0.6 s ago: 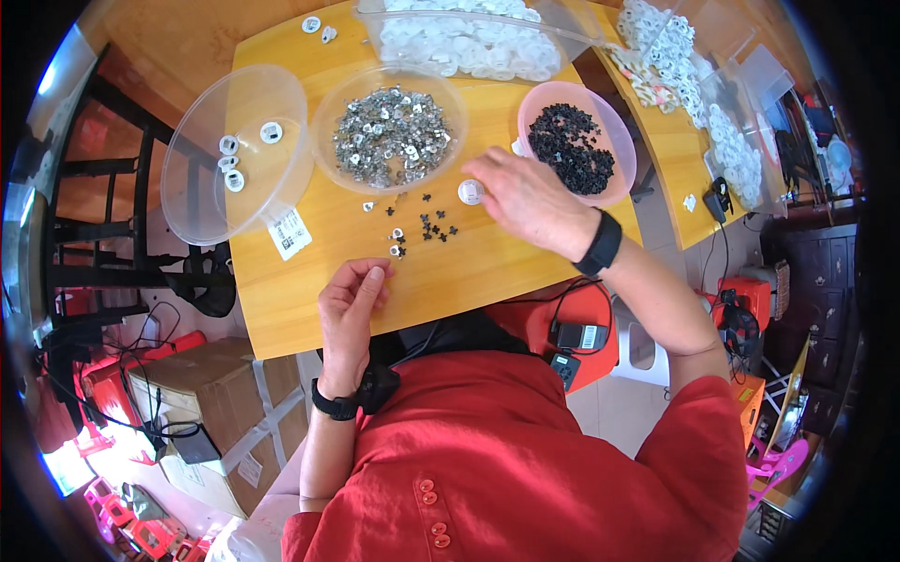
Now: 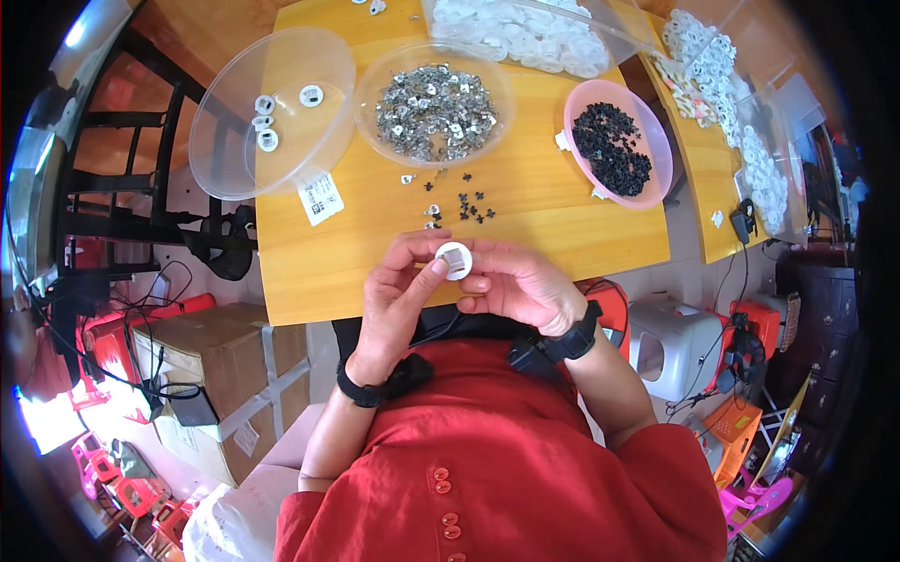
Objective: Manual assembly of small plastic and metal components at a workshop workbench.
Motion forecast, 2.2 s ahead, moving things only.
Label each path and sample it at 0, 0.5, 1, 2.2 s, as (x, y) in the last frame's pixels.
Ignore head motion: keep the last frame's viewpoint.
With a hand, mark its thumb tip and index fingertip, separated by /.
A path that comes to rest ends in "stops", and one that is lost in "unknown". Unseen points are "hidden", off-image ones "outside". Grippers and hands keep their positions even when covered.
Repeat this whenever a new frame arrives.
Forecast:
white round plastic cap: (453, 260) (380, 275) (381, 269) hidden
left hand: (443, 266)/(447, 246) (373, 263)/(381, 262) (384, 247)/(401, 246) (407, 254)/(405, 243)
right hand: (476, 251)/(446, 254) (447, 226)/(451, 220) (423, 206)/(426, 204) (432, 242)/(429, 238)

